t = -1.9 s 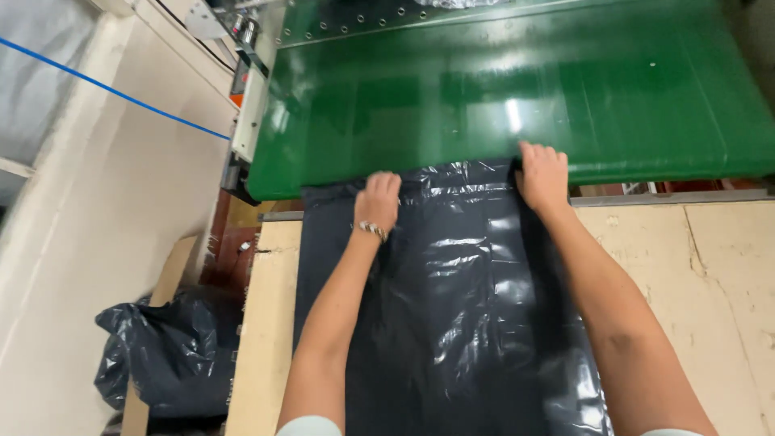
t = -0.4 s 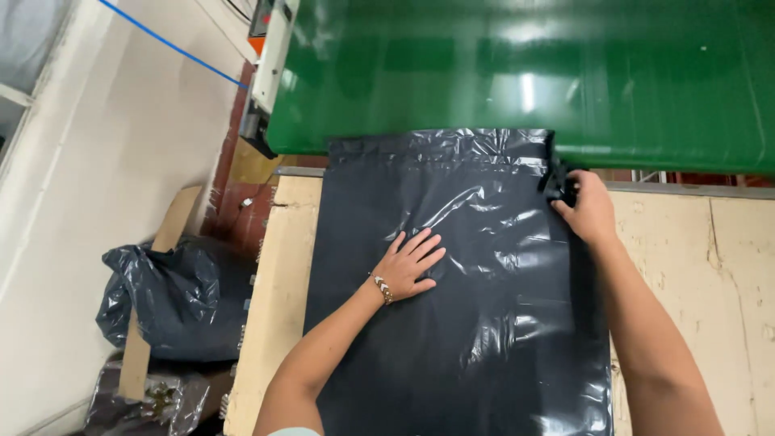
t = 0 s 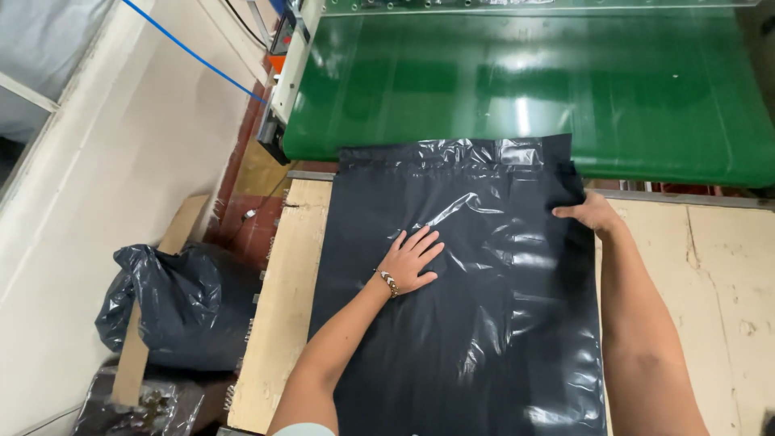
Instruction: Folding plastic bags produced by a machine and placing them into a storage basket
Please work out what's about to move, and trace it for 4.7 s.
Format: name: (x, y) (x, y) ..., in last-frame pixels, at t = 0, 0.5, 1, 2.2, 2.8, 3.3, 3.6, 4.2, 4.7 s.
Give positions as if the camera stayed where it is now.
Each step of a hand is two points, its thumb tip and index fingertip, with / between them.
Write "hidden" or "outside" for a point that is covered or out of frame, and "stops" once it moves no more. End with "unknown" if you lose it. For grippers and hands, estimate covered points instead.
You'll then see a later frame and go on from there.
black plastic bag: (458, 291) (468, 310) (463, 342) (464, 360) (468, 367) (473, 366) (471, 384) (521, 388) (521, 390)
left hand: (437, 276)/(445, 244) (400, 259)/(401, 229) (303, 277)/(320, 248) (348, 392)/(351, 385) (436, 343)/(418, 313) (383, 396)/(372, 350) outside (441, 354)/(431, 355) (491, 335)/(473, 316)
right hand: (541, 213)/(559, 198) (581, 242)/(590, 232) (611, 308)/(587, 293) (560, 435)/(561, 412) (500, 350)/(524, 318) (521, 357)/(550, 325) outside/(409, 418) outside/(505, 428) outside/(514, 431)

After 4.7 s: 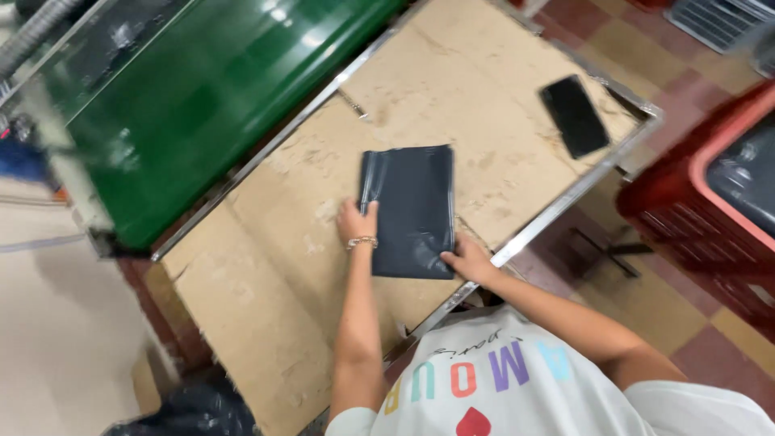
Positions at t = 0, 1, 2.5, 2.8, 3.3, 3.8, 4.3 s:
black plastic bag: (409, 211) outside outside hidden hidden hidden hidden
left hand: (375, 203)/(357, 205) outside (531, 284)/(529, 282) (439, 305)/(440, 304) (319, 285)/(323, 285) (307, 279)/(309, 280) (301, 258)/(302, 256)
right hand: (439, 254)/(443, 242) outside (615, 152)/(624, 125) (441, 181)/(441, 153) (428, 179)/(436, 157) (422, 172)/(433, 140) (421, 173)/(430, 143)

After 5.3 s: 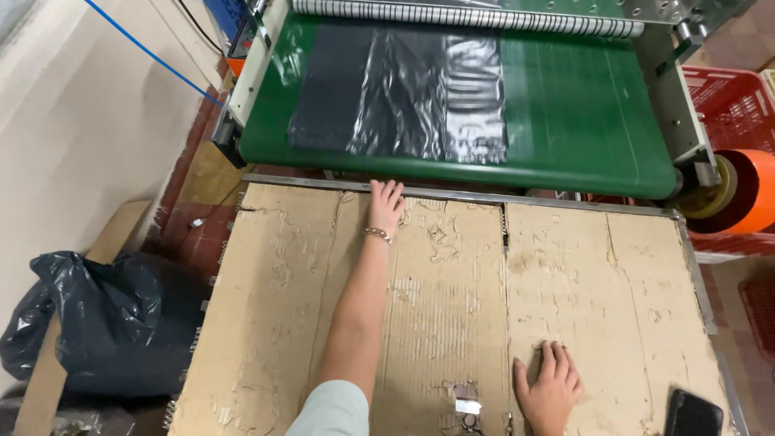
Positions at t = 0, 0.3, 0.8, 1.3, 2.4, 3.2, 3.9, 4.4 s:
black plastic bag: (402, 92) (400, 130) (364, 261) (379, 310) (392, 305) (400, 307) (405, 308) (408, 319)
left hand: (369, 182)/(383, 182) (361, 208)/(367, 210) (294, 392)/(288, 373) (285, 217)/(281, 207) (245, 420)/(241, 421) (360, 344)/(350, 308) (383, 268)/(373, 239) (367, 267)/(363, 237)
right hand: (518, 362)/(547, 345) (519, 361)/(544, 344) (513, 330)/(515, 316) (560, 342)/(558, 328) (538, 418)/(550, 412) (422, 358)/(433, 323) (482, 215)/(515, 201) (497, 229)/(500, 221)

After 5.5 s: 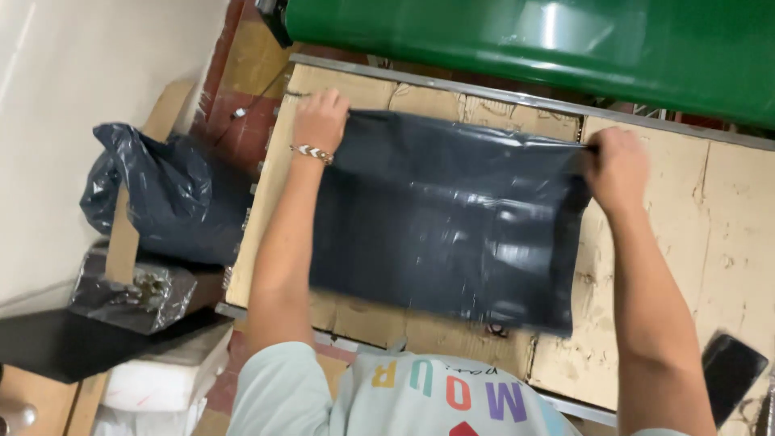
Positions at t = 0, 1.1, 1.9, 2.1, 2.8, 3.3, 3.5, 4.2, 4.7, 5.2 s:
black plastic bag: (446, 218) (451, 229) (456, 235) (455, 240) (479, 251) (487, 250) (484, 248) outside outside outside
left hand: (346, 116)/(343, 111) (387, 240)/(372, 208) (369, 277)/(366, 242) (372, 280)/(365, 278) (413, 234)/(407, 238) (439, 220)/(417, 219) (464, 211)/(448, 196) outside outside outside
right hand: (583, 158)/(590, 148) (510, 265)/(527, 235) (472, 262)/(492, 229) (400, 301)/(403, 268) (472, 305)/(473, 301) (485, 299)/(487, 301) (478, 306)/(491, 305) outside outside outside

